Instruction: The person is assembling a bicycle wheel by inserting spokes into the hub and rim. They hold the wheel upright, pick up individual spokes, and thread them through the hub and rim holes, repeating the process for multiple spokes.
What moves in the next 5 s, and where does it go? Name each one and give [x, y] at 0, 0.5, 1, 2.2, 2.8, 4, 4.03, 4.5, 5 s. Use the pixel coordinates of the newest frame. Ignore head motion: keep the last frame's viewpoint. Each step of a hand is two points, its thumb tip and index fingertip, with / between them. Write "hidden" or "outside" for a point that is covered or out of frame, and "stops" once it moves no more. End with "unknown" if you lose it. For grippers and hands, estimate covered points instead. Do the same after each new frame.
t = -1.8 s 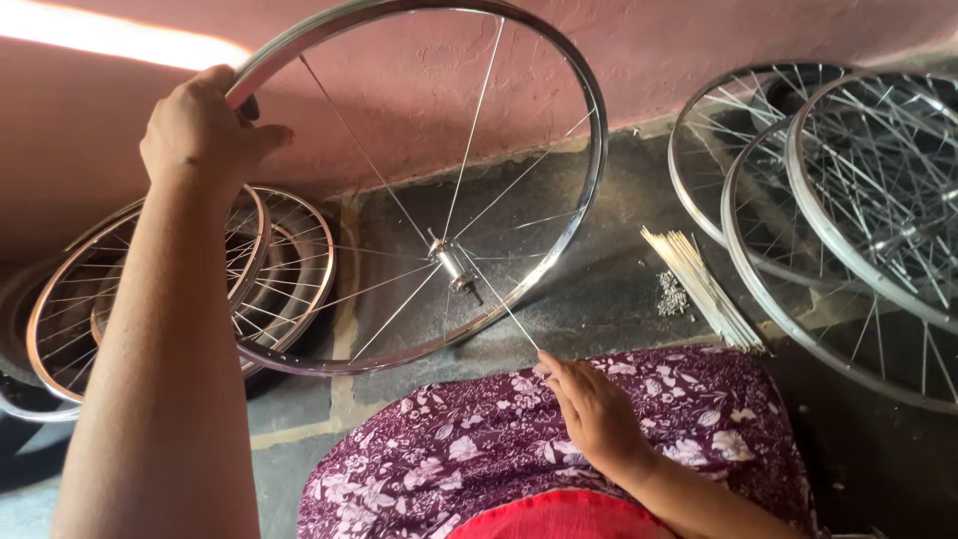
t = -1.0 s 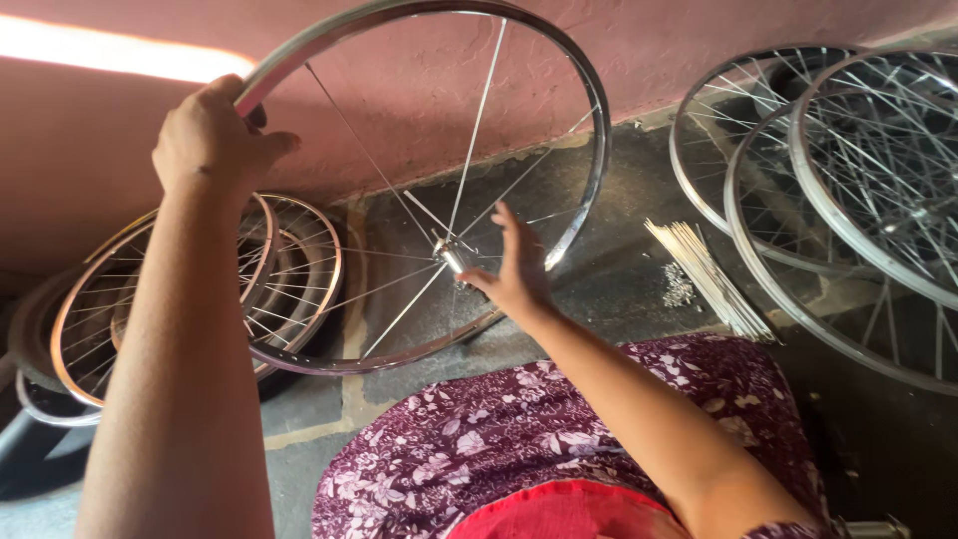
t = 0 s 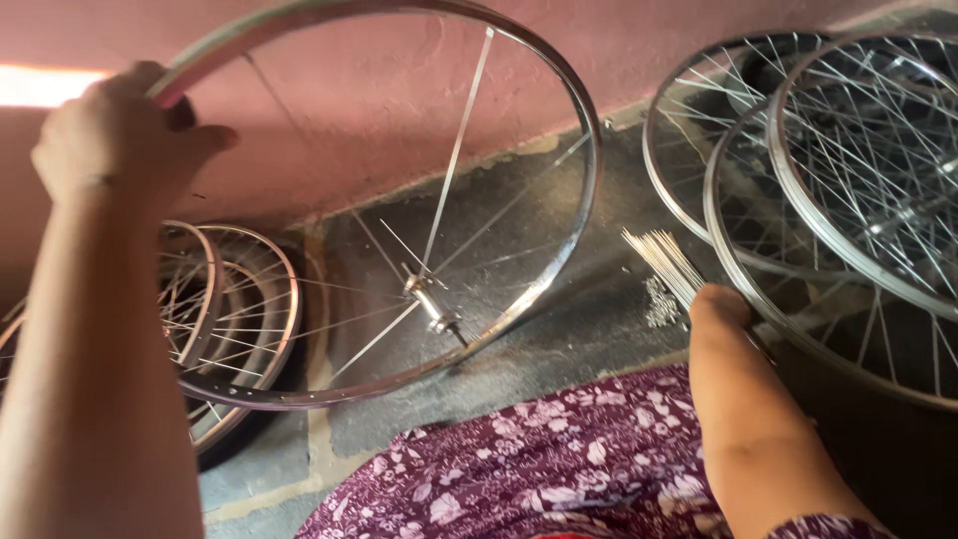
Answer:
thin metal spoke: hidden hidden [514, 317] [467, 303] [464, 319] [367, 250] [369, 251] [373, 245] [384, 238]
left hand: [228, 148]/[168, 128] [257, 155]/[211, 138] [253, 170]/[205, 142] [252, 169]/[197, 147] [245, 164]/[193, 148] [234, 160]/[184, 144] [228, 161]/[180, 145] [233, 124]/[183, 117] [257, 98]/[207, 85]
right hand: [702, 297]/[720, 293] [713, 279]/[724, 283] [569, 392]/[556, 374] [494, 352]/[491, 323] [504, 369]/[443, 301] [517, 292]/[523, 272] [533, 287]/[539, 266] [714, 302]/[730, 295] [716, 288]/[721, 288]

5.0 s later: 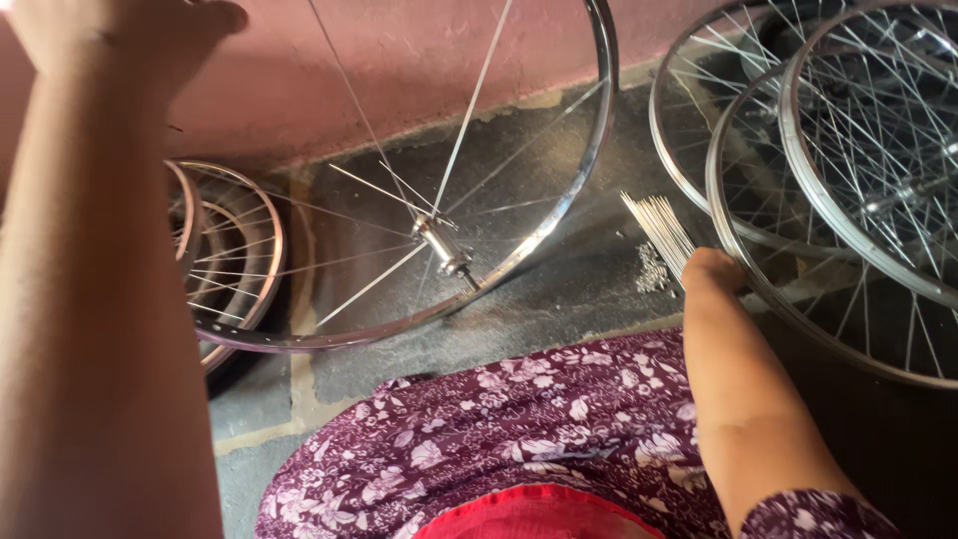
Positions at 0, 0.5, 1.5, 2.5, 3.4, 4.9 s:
partly laced silver bicycle wheel: [382, 150] [370, 147] [360, 155] [372, 144] [380, 144] [366, 155]
thin metal spoke: hidden [551, 248] [476, 285] [375, 267] hidden hidden
left hand: [238, 20]/outside [242, 67]/[192, 47] [240, 85]/[189, 52] [257, 39]/[214, 26] [259, 15]/[214, 3] [244, 83]/[193, 63]
right hand: [704, 260]/[709, 261] [593, 331]/[589, 324] [516, 336]/[514, 320] [588, 209]/[602, 186] [686, 266]/[689, 264] [513, 335]/[500, 308]

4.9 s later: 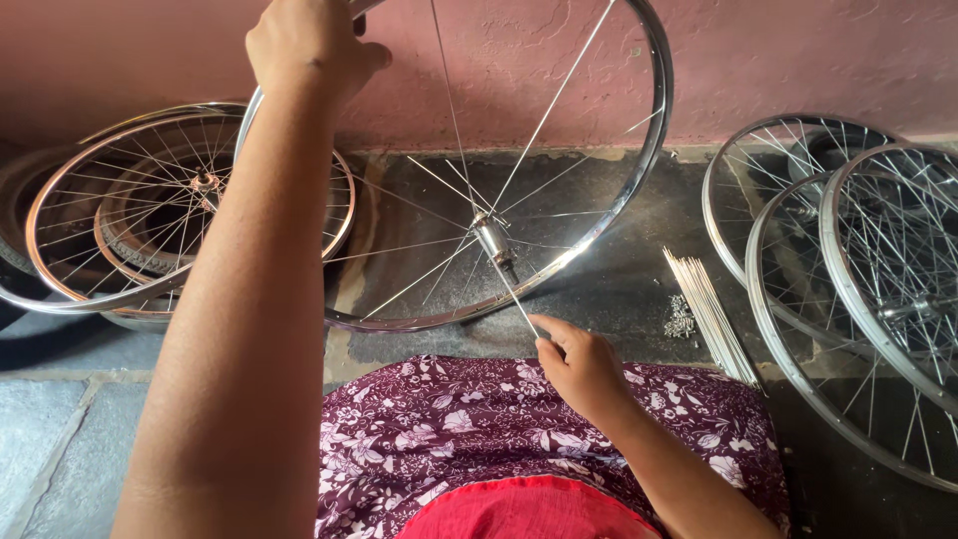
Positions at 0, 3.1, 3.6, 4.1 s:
partly laced silver bicycle wheel: [457, 150] hidden hidden [476, 147]
thin metal spoke: hidden [522, 317] [519, 298] [510, 304]
right hand: [540, 342]/[533, 315] [555, 396]/[544, 375] [546, 367]/[542, 337] [537, 366]/[507, 303]

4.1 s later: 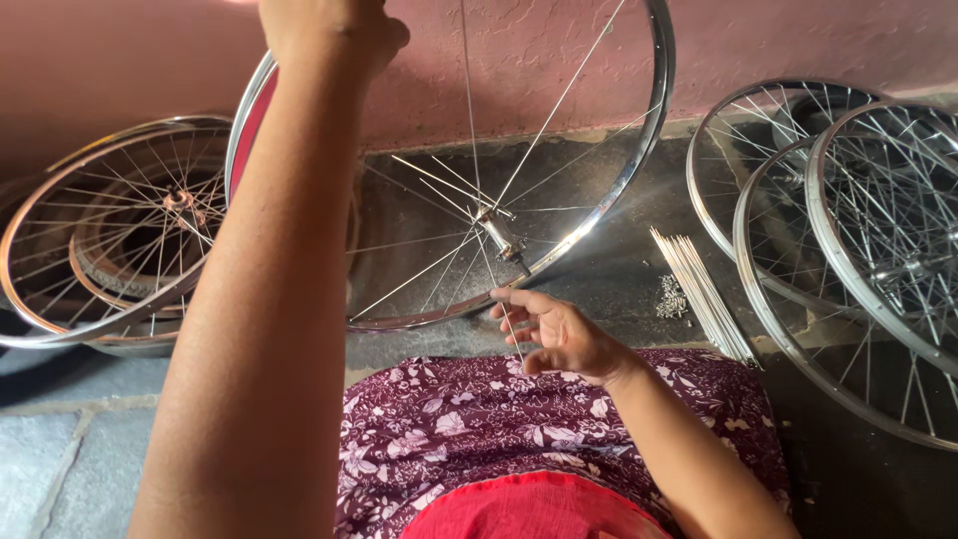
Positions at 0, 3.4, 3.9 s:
partly laced silver bicycle wheel: [454, 142] [494, 117] [503, 176]
left hand: [389, 32]/[370, 8] outside outside
right hand: [531, 361]/[498, 298] [725, 234]/[764, 215] [571, 358]/[595, 310]

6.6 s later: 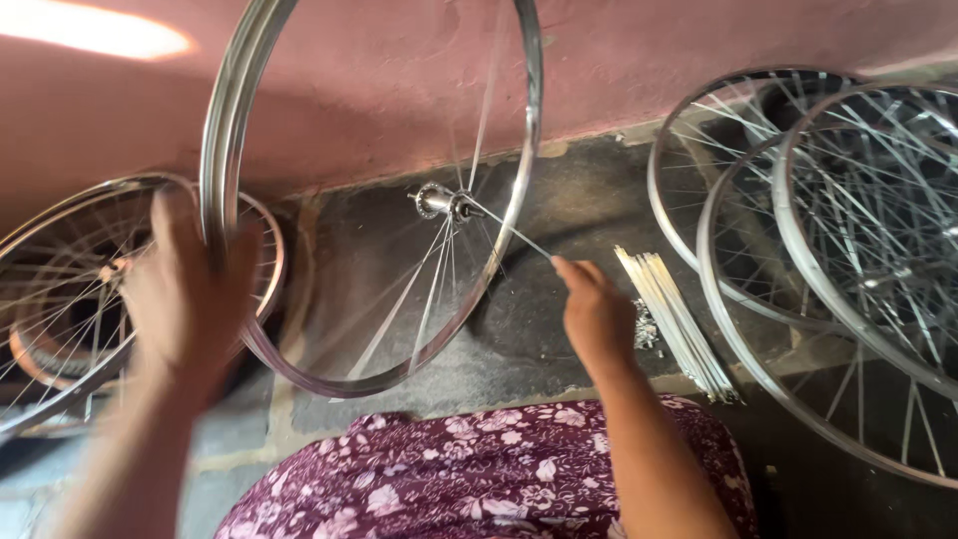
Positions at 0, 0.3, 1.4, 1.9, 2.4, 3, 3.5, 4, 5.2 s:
partly laced silver bicycle wheel: [377, 172] [376, 176] [358, 200] [352, 218] [362, 213] stops
left hand: [256, 234]/[197, 202] [242, 247]/[191, 207] outside/[283, 1] [295, 41]/[261, 43] [267, 31]/[257, 48] [257, 18]/[245, 10] [257, 25]/[245, 26] [264, 22]/[253, 6] [261, 36]/[248, 20]
right hand: [578, 283]/[559, 259] [568, 285]/[548, 263] [538, 298]/[536, 273] [381, 269]/[387, 207] [473, 191]/[488, 186] [424, 296]/[415, 272] [378, 346]/[365, 305] [451, 304]/[438, 279] [387, 381]/[381, 330]

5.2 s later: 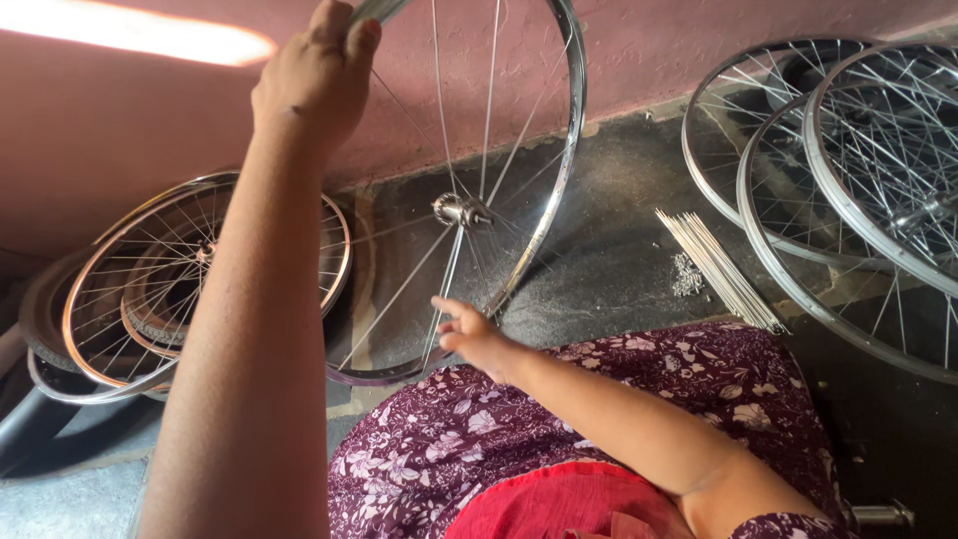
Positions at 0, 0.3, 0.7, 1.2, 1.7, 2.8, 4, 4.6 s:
partly laced silver bicycle wheel: [442, 177] [439, 177] [443, 175] [442, 175] [430, 185] [433, 176] [455, 187] [442, 202]
left hand: [367, 24]/[348, 15] [368, 23]/[345, 10] [377, 4]/[355, 14] [372, 20]/[355, 24] [339, 153]/[313, 128] [359, 189]/[329, 164] [408, 339]/[372, 318] [422, 337]/[353, 289]
right hand: [450, 345]/[439, 302] [478, 316]/[470, 289] [451, 333]/[435, 309] [532, 176]/[528, 172] [507, 200]/[493, 198] [472, 148]/[464, 138] [457, 165]/[463, 163] [452, 218]/[447, 211]

